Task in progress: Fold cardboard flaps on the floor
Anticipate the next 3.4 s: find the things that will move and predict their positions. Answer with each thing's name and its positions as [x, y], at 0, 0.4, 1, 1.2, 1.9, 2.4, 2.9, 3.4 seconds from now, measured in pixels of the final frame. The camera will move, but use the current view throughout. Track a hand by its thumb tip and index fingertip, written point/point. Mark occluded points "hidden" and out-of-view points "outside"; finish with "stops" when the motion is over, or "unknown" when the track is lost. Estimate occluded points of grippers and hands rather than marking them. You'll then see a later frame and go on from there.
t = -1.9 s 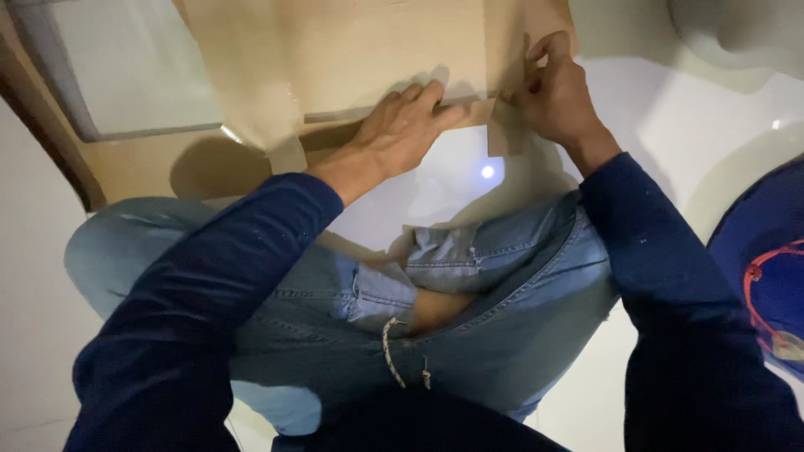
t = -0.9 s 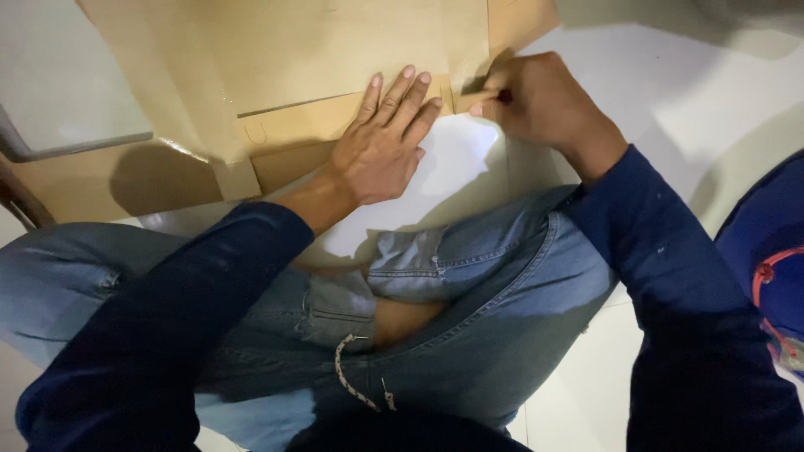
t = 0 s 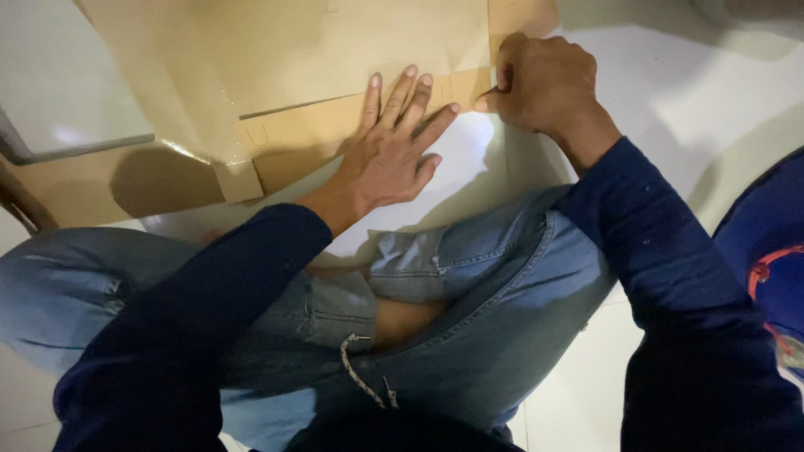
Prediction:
brown cardboard box blank with clear window: [258, 69] [259, 70] [244, 65] [239, 59] [374, 37] [369, 39] [372, 37] [365, 40]
left hand: [442, 161]/[457, 107] [442, 162]/[453, 107] [439, 162]/[449, 108] [438, 165]/[453, 107] [322, 211]/[320, 123] [335, 180]/[336, 94] [359, 166]/[354, 103] [373, 190]/[381, 102]
right hand: [482, 108]/[507, 92] [463, 112]/[505, 92] [482, 90]/[497, 73] [474, 72]/[505, 80] [693, 21]/[704, 16] [424, 162]/[421, 110] [405, 89]/[444, 96] [382, 108]/[429, 82]

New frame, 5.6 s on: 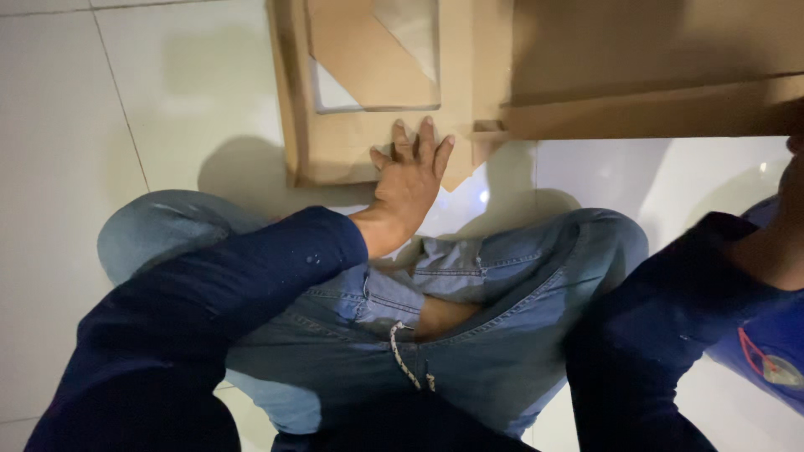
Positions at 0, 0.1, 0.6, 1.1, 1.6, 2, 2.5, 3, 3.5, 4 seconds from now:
brown cardboard box blank with clear window: [509, 69] [528, 73] [525, 80] [524, 82] [522, 83] [522, 82] [519, 85] [523, 87] [527, 82] [530, 84]
left hand: [423, 170]/[448, 139] [432, 168]/[455, 139] [422, 162]/[439, 138] [409, 167]/[420, 151] [354, 153]/[354, 155] [358, 126]/[350, 107] [379, 149]/[359, 78] [376, 151]/[377, 78] [327, 126]/[355, 93] [339, 112]/[360, 92]

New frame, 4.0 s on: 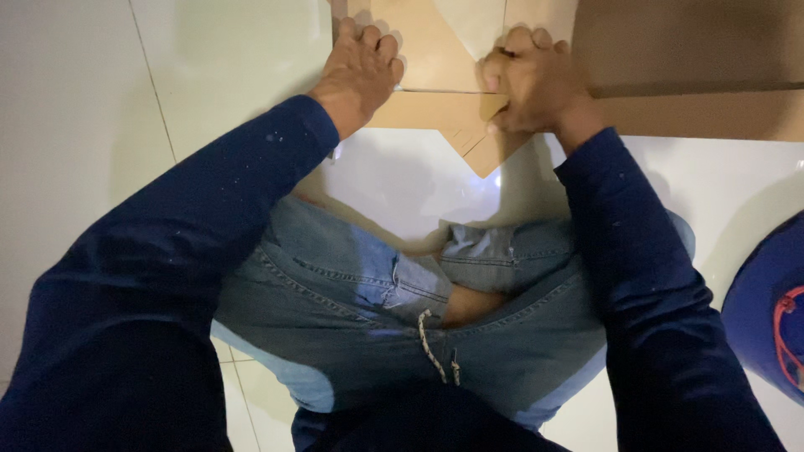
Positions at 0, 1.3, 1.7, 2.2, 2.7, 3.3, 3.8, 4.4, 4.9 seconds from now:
brown cardboard box blank with clear window: [578, 63] [573, 60] [575, 60] [572, 57] [563, 53] [567, 48] [551, 57] [556, 58] [564, 57]
left hand: [367, 87]/[389, 66] [386, 74]/[393, 67] [391, 71]/[397, 66] [386, 76]/[395, 73] [316, 135]/[324, 45] [342, 105]/[358, 38] [341, 105]/[360, 38] [354, 126]/[358, 36] [352, 123]/[358, 37]
right hand: [504, 126]/[498, 88] [471, 137]/[475, 85] [519, 116]/[492, 90] [519, 110]/[489, 92] [464, 138]/[479, 76] [362, 168]/[361, 111] [341, 157]/[358, 131] [357, 95]/[385, 101] [361, 113]/[386, 105]

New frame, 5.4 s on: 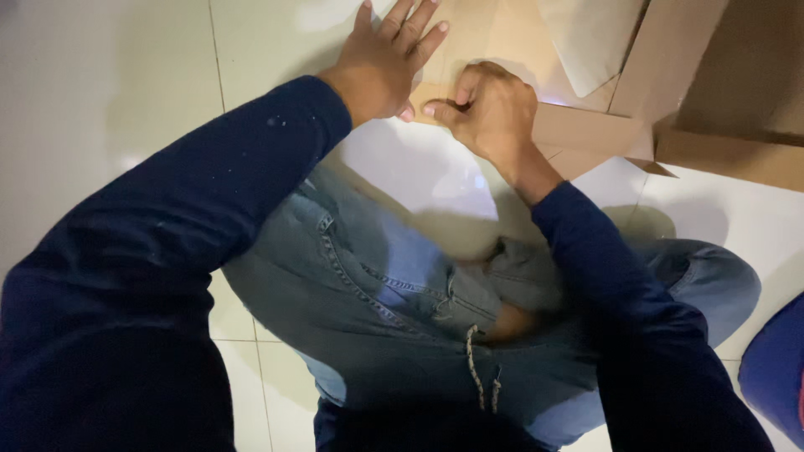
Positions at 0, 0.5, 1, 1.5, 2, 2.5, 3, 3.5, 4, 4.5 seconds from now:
brown cardboard box blank with clear window: [672, 78] [669, 72] [669, 73] [680, 70] [708, 51] [746, 38] [625, 128] [668, 152] hidden [743, 99]
left hand: [416, 117]/[444, 25] [415, 117]/[442, 22] [407, 117]/[446, 19] [405, 90]/[447, 19] [405, 101]/[442, 11] outside outside outside unknown
right hand: [428, 108]/[463, 105] [434, 118]/[458, 109] [434, 114]/[456, 106] [420, 115]/[450, 96] [446, 135]/[468, 71] [493, 145]/[514, 153] [456, 292]/[470, 286] [554, 168]/[563, 124] unknown

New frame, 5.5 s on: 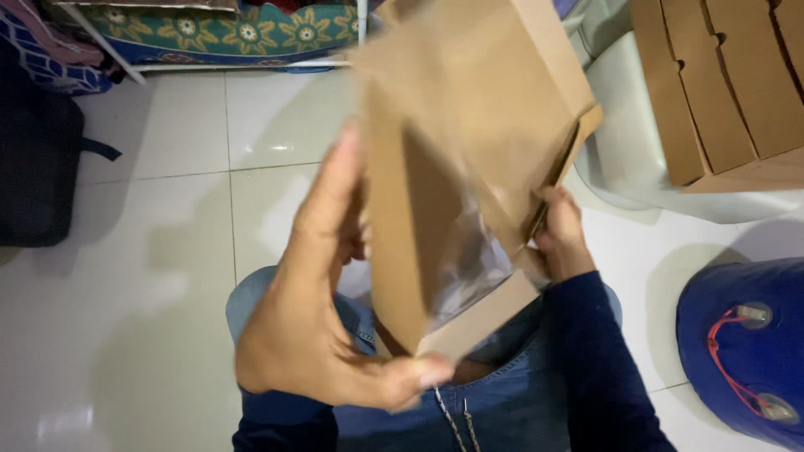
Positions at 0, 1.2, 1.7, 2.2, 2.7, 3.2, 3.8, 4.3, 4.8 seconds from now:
brown cardboard box blank with clear window: [471, 169] [514, 118] [469, 128] [396, 155] [353, 154] [357, 175] [347, 196] [339, 203] [339, 206]
left hand: [430, 388]/[338, 140] [397, 162]/[390, 141] [428, 219]/[414, 223] [416, 237]/[378, 229] [418, 245]/[402, 231] [438, 279]/[438, 257] [406, 268]/[416, 240] [392, 248]/[394, 258] [398, 234]/[395, 225]
right hand: [538, 192]/[539, 187] [726, 31]/[724, 57] unknown

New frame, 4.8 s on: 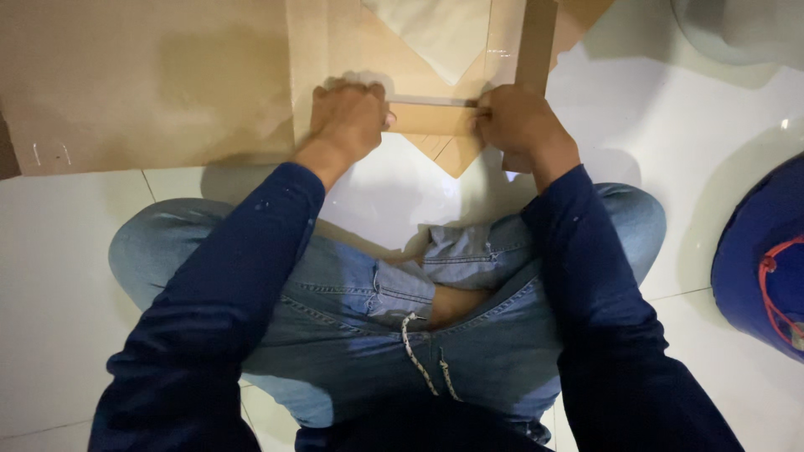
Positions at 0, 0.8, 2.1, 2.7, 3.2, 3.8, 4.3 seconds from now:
left hand: [380, 119]/[376, 102] [420, 138]/[390, 60] [336, 135]/[328, 76] [330, 136]/[328, 76] [329, 134]/[332, 71] [328, 134]/[338, 71] [329, 138]/[331, 74]
right hand: [482, 118]/[483, 119] [414, 140]/[441, 101] [510, 131]/[504, 96] [461, 138]/[459, 104] [402, 137]/[405, 98] [325, 134]/[344, 72] [389, 140]/[406, 96]

